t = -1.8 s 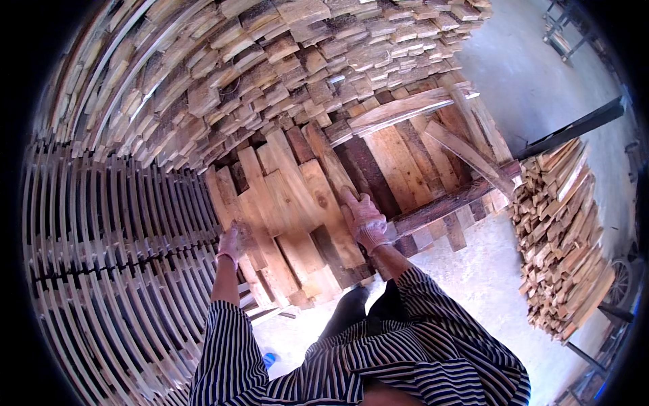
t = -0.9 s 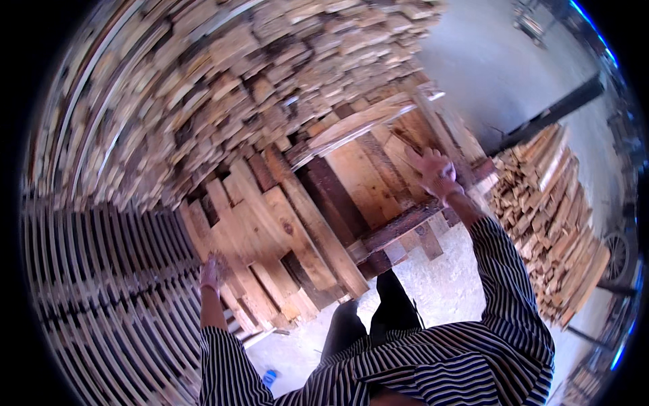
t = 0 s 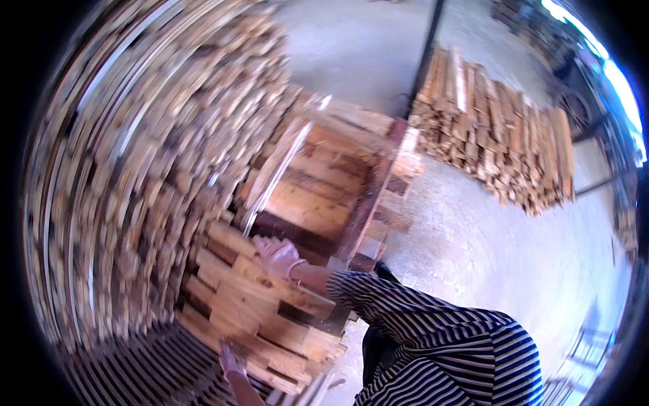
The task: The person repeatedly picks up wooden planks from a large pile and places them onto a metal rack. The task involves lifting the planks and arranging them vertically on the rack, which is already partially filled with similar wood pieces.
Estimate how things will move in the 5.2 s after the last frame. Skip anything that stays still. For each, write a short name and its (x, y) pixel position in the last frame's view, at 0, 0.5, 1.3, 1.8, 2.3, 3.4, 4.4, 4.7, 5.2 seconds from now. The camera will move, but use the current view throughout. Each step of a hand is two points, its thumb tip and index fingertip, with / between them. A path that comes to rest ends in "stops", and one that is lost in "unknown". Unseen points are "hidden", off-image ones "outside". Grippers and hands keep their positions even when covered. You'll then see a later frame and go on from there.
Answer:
pair of long pale planks: (458, 83) (458, 83) (468, 75) (484, 72) (466, 92) (297, 324) (270, 294) (280, 243) (304, 215)
left hand: (220, 341)/(229, 339) (211, 292)/(197, 292) (452, 98)/(435, 90) (469, 104)/(462, 111) (452, 100)/(448, 106) (251, 320)/(257, 309) (237, 287)/(257, 272) (258, 243)/(258, 245) (281, 250)/(243, 247)
right hand: (255, 261)/(256, 236) (397, 236)/(401, 213) (461, 114)/(455, 120) (476, 107)/(473, 110) (496, 146)/(482, 134) (292, 267)/(279, 250) (278, 261)/(266, 238) (297, 255)/(286, 235) (303, 208)/(290, 192)

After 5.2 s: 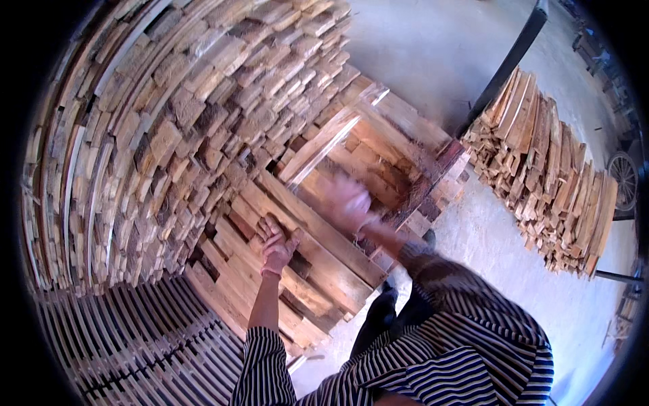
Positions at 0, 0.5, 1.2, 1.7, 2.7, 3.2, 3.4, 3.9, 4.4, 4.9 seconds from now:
bundle of wide wooden planks: hidden (505, 102) (505, 102) (501, 95) (500, 156) (474, 127) (422, 75) (284, 152) (308, 238) (289, 272)
dark bark-covered plank: hidden hidden hidden hidden (521, 157) (514, 137) (488, 82) (304, 134) (377, 164) (338, 218)
long tan plank: hidden hidden hidden hidden hidden hidden hidden hidden (347, 161) (367, 178)
left hand: (301, 232)/(266, 217) (288, 231)/(266, 220) (442, 124)/(434, 116) (491, 106)/(488, 114) (506, 160)/(501, 166) (513, 210)/(477, 145) (486, 171)/(385, 102) (319, 173)/(295, 161) (293, 222)/(299, 219) (264, 258)/(275, 255)
right hand: (334, 200)/(325, 180) (394, 169)/(402, 138) (496, 109)/(509, 111) (499, 101)/(505, 112) (517, 176)/(509, 173) (471, 215)/(469, 193) (422, 198)/(422, 164) (338, 188)/(331, 161) (375, 179)/(383, 160) (335, 232)/(334, 200)

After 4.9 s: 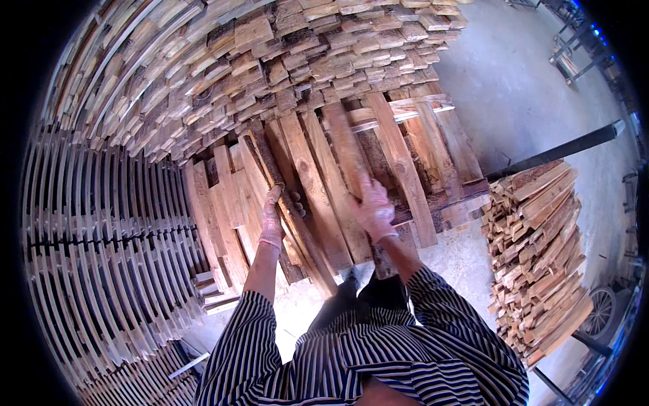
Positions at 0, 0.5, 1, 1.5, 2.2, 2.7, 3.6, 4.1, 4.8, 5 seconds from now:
dark bark-covered plank: (358, 188) (336, 185) stops
long tan plank: (402, 167) (398, 161) (357, 175) (357, 175) (357, 175) (357, 175) hidden hidden hidden hidden
short brown plank: (439, 147) (439, 147) (443, 147) (345, 140) (369, 135) (367, 138) hidden hidden (368, 150) (354, 140)
left hand: (277, 186)/(286, 189) (278, 184)/(293, 190) (280, 181)/(294, 188) (281, 183)/(295, 188) (361, 193)/(330, 156) (224, 205)/(199, 200) (206, 202)/(218, 199) (205, 273)/(219, 272) (212, 207)/(212, 198) (245, 179)/(232, 160)
right hand: (350, 198)/(364, 170) (395, 172)/(405, 150) (440, 164)/(449, 141) (338, 158)/(349, 142) (378, 180)/(383, 156) (379, 176)/(394, 155) (405, 171)/(405, 164) (406, 151)/(403, 160) (375, 183)/(382, 180) (359, 162)/(370, 168)

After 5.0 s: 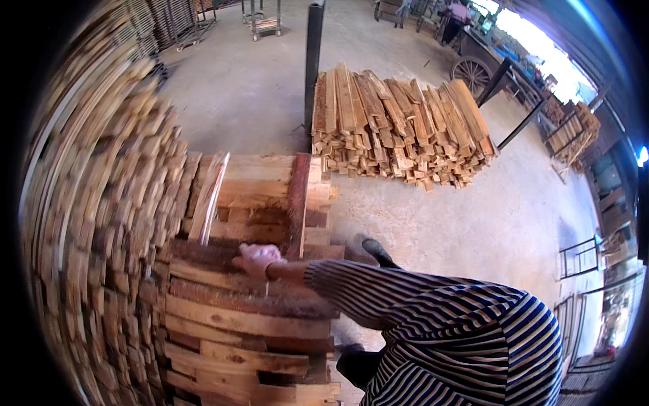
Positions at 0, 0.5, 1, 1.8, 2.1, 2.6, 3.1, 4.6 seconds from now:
bundle of pale and reddish planks: (367, 101) (367, 101) (378, 103) (384, 121) (395, 119) (329, 162) (279, 304) (280, 285)
left hand: (203, 366)/(184, 368) (345, 153)/(339, 155) (388, 134)/(383, 132) (397, 128)/(400, 137) (388, 95)/(387, 106) (330, 139)/(336, 136) (239, 303)/(250, 284) (232, 296)/(244, 274)
right hand: (237, 260)/(249, 254) (370, 128)/(376, 118) (378, 105)/(398, 101) (402, 119)/(394, 130) (428, 124)/(414, 126) (382, 159)/(363, 132) (302, 249)/(282, 226) (246, 246)/(244, 227)

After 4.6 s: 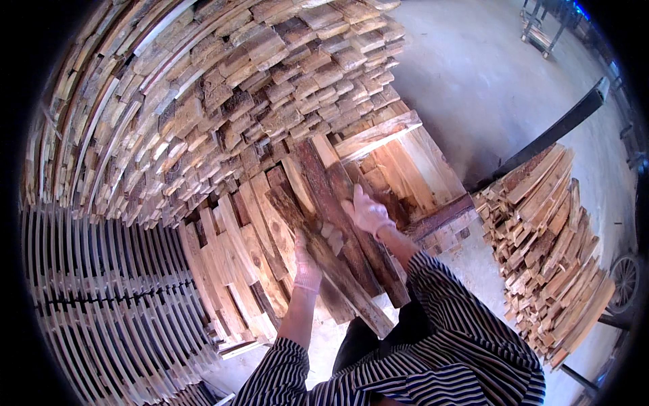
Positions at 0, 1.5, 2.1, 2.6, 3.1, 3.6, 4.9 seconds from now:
bundle of long mixed planks: (532, 183) (531, 177) (548, 193) (551, 209) (537, 248) (417, 221) (262, 284)
left hand: (285, 236)/(311, 230) (498, 195)/(497, 204) (552, 219)/(544, 226) (555, 215)/(543, 230) (557, 243)/(550, 244) (415, 237)/(423, 226) (234, 299)/(241, 280)
right hand: (336, 211)/(352, 193) (530, 199)/(539, 201) (570, 206)/(558, 205) (566, 230)/(555, 223) (543, 278)/(551, 264) (466, 284)/(455, 245) (304, 298)/(273, 268)

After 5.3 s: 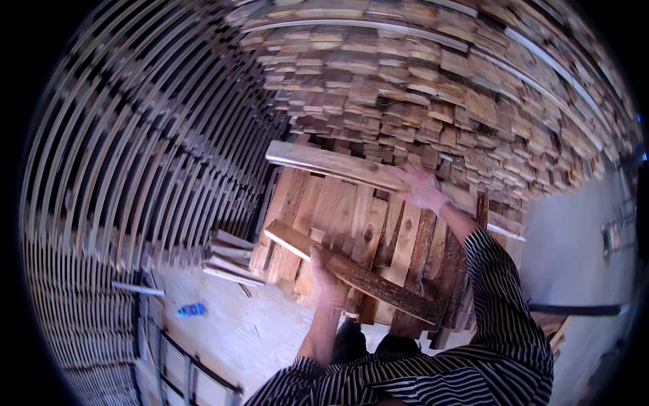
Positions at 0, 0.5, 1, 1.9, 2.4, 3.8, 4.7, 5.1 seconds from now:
bundle of long mixed planks: (350, 272) (401, 241) (471, 246) (466, 260) hidden hidden hidden hidden
long pale board: (370, 175) (390, 177) stops
bundle of bark-edged planks: hidden hidden (540, 326) (540, 326) (547, 324) (547, 341) (540, 337) (577, 278)
left hand: (310, 248)/(330, 236) (399, 217)/(417, 216) (448, 266)/(458, 231) (473, 251)/(466, 230) (525, 321)/(519, 305) (552, 346)/(545, 342) (510, 355)/(526, 338) (551, 339)/(560, 292)
right hand: (399, 197)/(386, 169) (404, 275)/(413, 243) (470, 261)/(480, 246) (515, 350)/(524, 352) (537, 346)/(544, 348) (547, 352)/(541, 349) (518, 356)/(522, 346) (523, 339)/(544, 310)

